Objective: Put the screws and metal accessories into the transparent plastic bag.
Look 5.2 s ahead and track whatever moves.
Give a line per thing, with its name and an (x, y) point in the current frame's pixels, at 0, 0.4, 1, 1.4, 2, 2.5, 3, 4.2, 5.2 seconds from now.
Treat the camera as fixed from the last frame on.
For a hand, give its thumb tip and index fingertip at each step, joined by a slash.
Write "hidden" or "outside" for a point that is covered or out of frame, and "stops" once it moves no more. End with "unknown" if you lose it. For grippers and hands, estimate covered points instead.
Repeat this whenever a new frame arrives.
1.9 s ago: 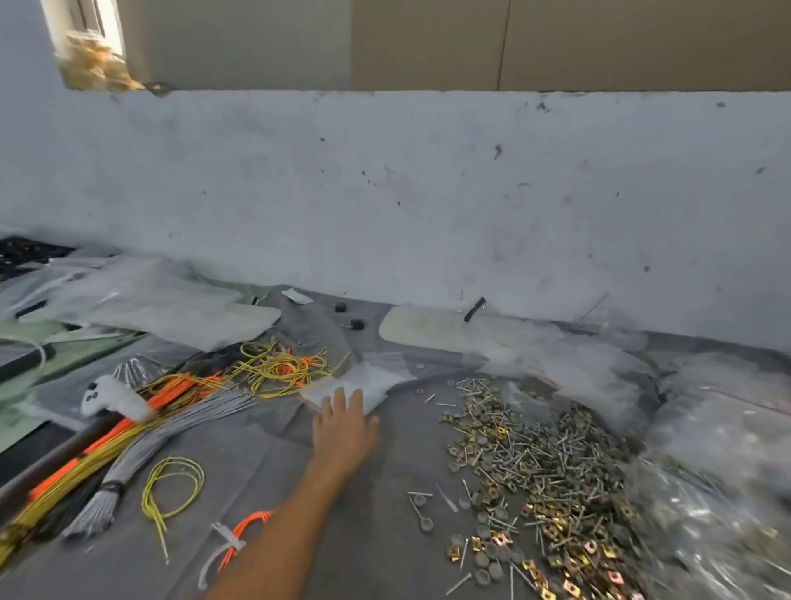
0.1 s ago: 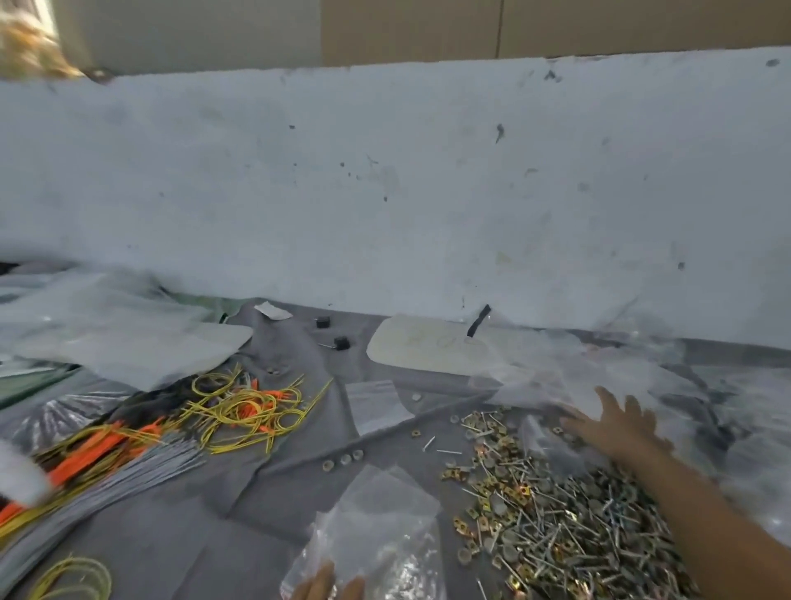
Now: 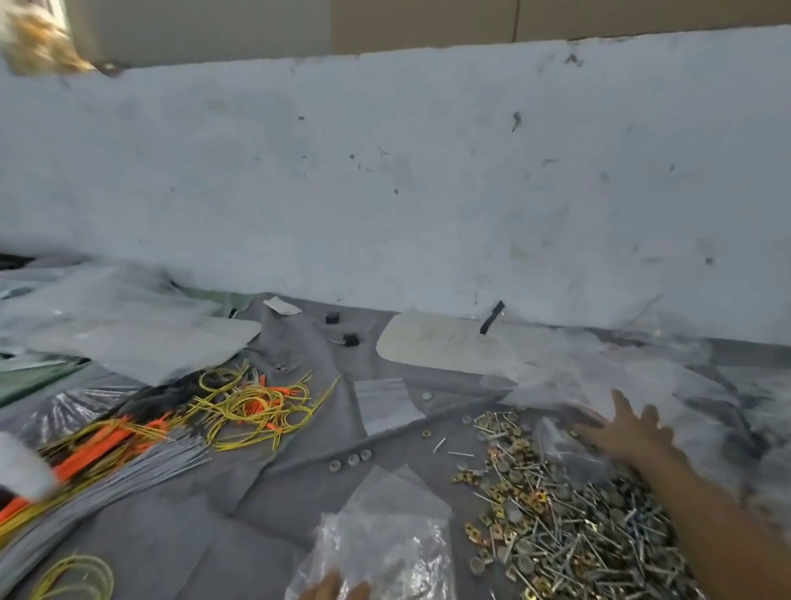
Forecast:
stack of clear zip bags: hidden hidden (383, 563) outside (379, 590) outside stops
bunch of clear bags with red zip strips: (630, 377) (530, 413) (267, 508) stops

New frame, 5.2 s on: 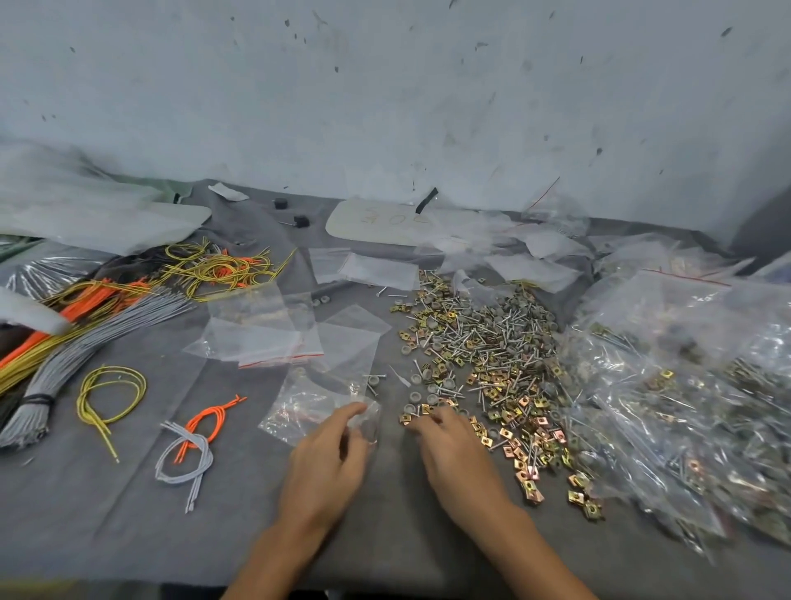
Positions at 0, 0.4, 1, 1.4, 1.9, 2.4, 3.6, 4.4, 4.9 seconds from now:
small clear plastic bag: (324, 411) (323, 410) (324, 410) (323, 411) (322, 410) (320, 414) (324, 407) (331, 390) (331, 389)
left hand: (357, 429)/(367, 404) (354, 432)/(366, 407) (351, 430)/(362, 406) (349, 434)/(364, 407) (351, 437)/(365, 408) (349, 435)/(360, 404) (351, 432)/(357, 399) (360, 408)/(365, 388) (363, 416)/(365, 384)
right hand: (422, 432)/(408, 419) (435, 409)/(431, 403) (423, 419)/(419, 414) (439, 409)/(439, 415) (364, 429)/(367, 435) (395, 448)/(397, 431) (559, 596)/(530, 580) (402, 393)/(399, 393) (408, 408)/(410, 405)

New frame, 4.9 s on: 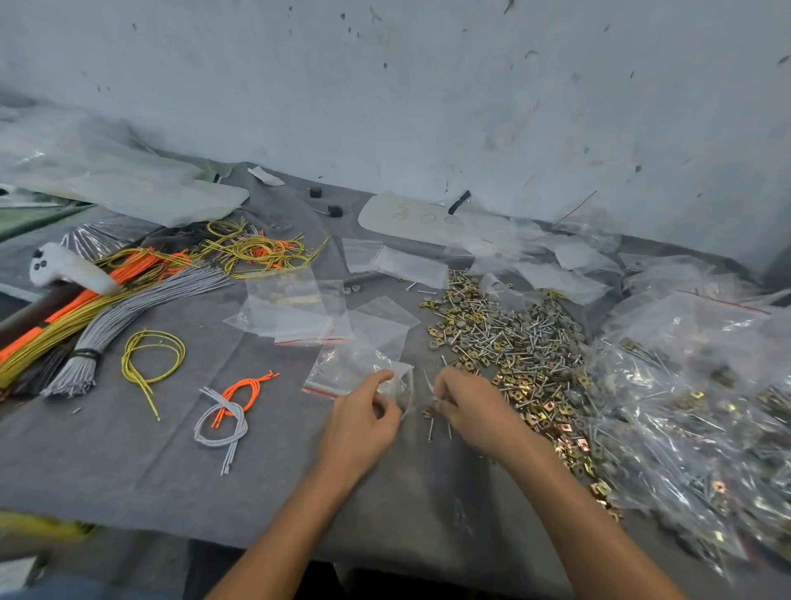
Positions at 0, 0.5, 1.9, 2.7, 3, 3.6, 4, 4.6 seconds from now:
small clear plastic bag: (363, 374) (362, 372) (355, 380) (359, 386) (357, 386) stops
left hand: (393, 403)/(396, 373) (388, 406)/(403, 387) (381, 391)/(386, 379) (390, 404)/(400, 386) (392, 402)/(399, 383) (386, 401)/(397, 378) stops
right hand: (436, 400)/(438, 398) (403, 398)/(391, 386) (418, 426)/(389, 395) (480, 373)/(472, 374) (471, 383)/(469, 384) (433, 362)/(428, 362) (458, 357)/(455, 358) (397, 406)/(392, 400)

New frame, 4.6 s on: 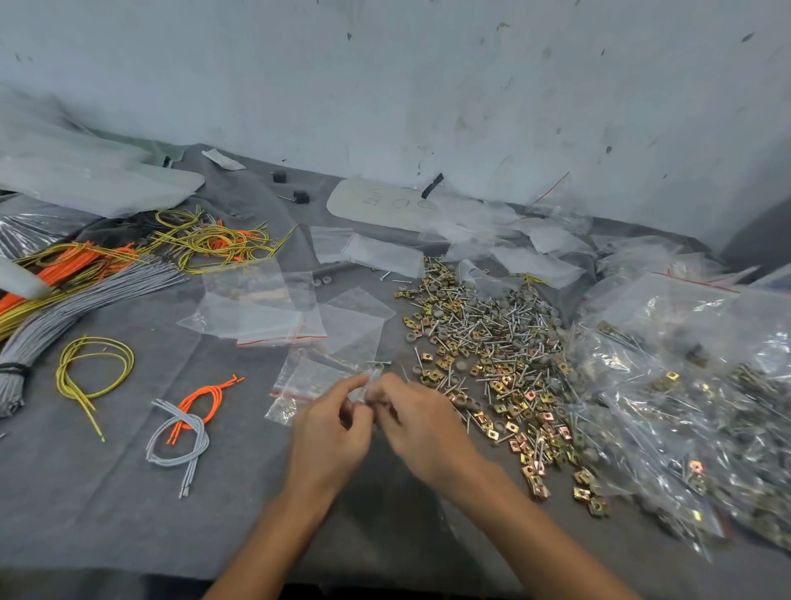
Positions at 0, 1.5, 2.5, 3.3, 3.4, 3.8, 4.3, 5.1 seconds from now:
right hand: (374, 408)/(368, 401) (439, 415)/(440, 420) (440, 415)/(435, 411) (411, 367)/(417, 366) (414, 366)/(419, 364) (426, 367)/(428, 379) (510, 432)/(504, 437) (421, 355)/(430, 369)

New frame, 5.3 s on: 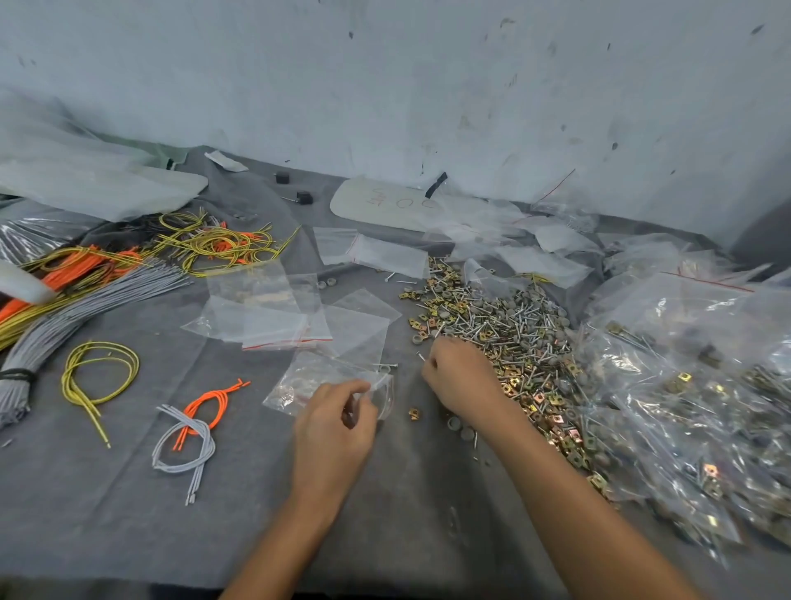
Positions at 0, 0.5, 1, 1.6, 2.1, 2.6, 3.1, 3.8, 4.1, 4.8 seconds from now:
right hand: (431, 358)/(436, 363) (378, 409)/(364, 404) (454, 370)/(467, 385) (409, 400)/(409, 405) (389, 404)/(379, 396) (466, 388)/(460, 392) (481, 399)/(481, 409) (380, 418)/(365, 411) (440, 391)/(431, 389) (464, 403)/(455, 389)

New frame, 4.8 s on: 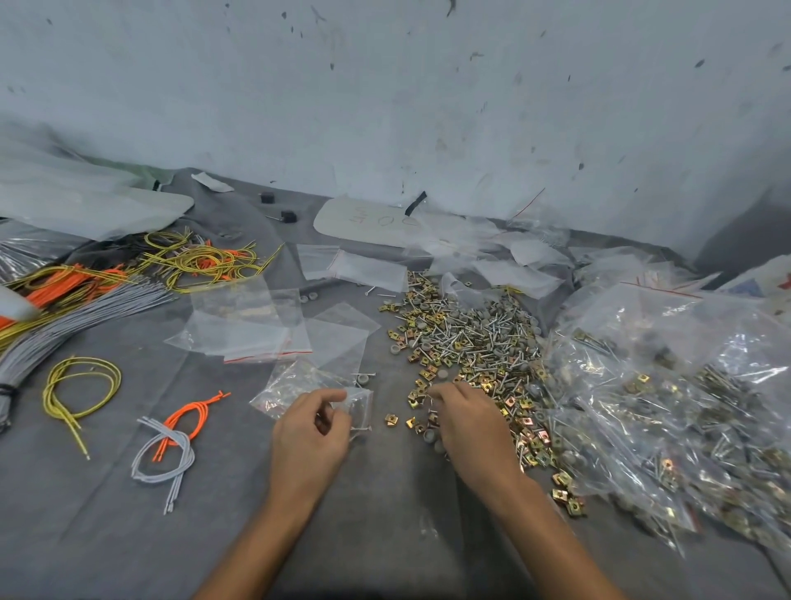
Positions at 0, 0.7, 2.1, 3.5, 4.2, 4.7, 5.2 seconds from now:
right hand: (438, 408)/(429, 394) (350, 430)/(339, 406) (444, 384)/(434, 377) (407, 403)/(408, 403) (350, 414)/(359, 410) (364, 408)/(352, 398) (420, 379)/(415, 379)

